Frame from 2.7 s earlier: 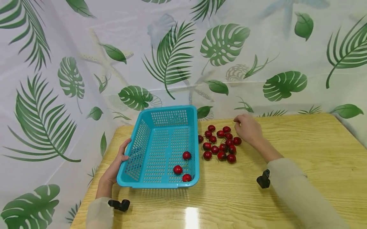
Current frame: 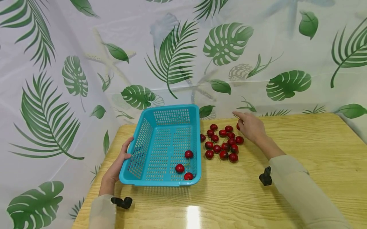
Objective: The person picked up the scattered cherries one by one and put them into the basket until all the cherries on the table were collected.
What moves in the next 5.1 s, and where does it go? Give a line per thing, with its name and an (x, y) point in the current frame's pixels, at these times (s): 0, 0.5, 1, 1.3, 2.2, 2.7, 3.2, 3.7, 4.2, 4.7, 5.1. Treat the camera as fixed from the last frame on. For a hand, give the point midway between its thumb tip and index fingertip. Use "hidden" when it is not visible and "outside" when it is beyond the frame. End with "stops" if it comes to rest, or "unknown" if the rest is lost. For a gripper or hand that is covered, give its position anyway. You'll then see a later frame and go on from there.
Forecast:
red cherry: (239, 127) (235, 128) (214, 125) (196, 130) (174, 157) (175, 159) (176, 161) hidden hidden hidden hidden
right hand: (238, 116) (234, 118) (220, 114) (205, 119) (177, 147) (179, 152) (186, 157) (189, 159) (189, 159) (187, 159) (184, 158)

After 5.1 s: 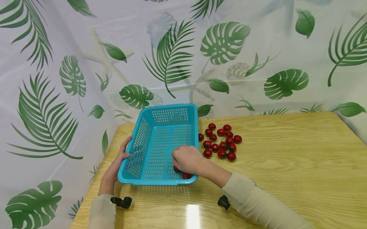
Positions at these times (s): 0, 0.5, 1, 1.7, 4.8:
right hand: (183, 157) (178, 147) (198, 133) (227, 127) (237, 125)

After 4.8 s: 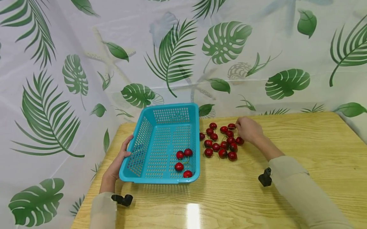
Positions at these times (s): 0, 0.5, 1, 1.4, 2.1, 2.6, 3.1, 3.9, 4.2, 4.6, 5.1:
red cherry: (231, 127) (232, 121) (224, 119) (196, 120) (169, 160) (170, 167) (170, 171) stops
right hand: (238, 125) (238, 121) (231, 118) (206, 122) (179, 154) (182, 159) (186, 161) (186, 161) stops

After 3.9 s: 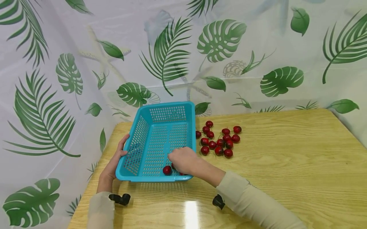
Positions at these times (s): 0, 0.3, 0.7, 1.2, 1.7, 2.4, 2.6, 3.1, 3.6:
right hand: (183, 159) (182, 159) (182, 159) (181, 158) (175, 154) (192, 131) (210, 123) (243, 121) (235, 126)

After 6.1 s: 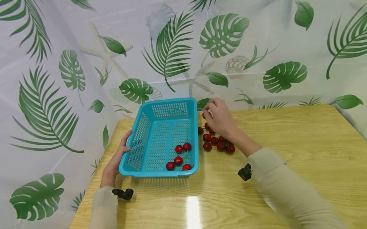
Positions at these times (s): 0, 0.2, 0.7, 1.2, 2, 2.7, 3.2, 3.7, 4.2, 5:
red cherry: (204, 115) (185, 130) (169, 148) (166, 152) (162, 158) stops
right hand: (209, 113) (191, 125) (174, 143) (175, 144) (176, 146) (174, 143) (170, 138) (210, 111) (235, 120) (225, 128)

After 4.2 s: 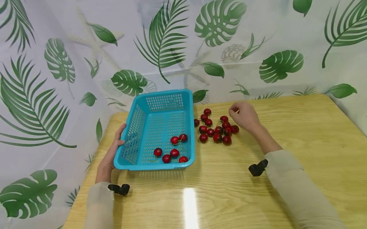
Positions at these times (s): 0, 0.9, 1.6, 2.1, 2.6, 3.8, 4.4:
red cherry: (224, 119) hidden (221, 120) (227, 121) (223, 115) (172, 134) (175, 146)
right hand: (231, 112) (221, 120) (225, 123) (230, 118) (226, 113) (177, 128) (180, 140)

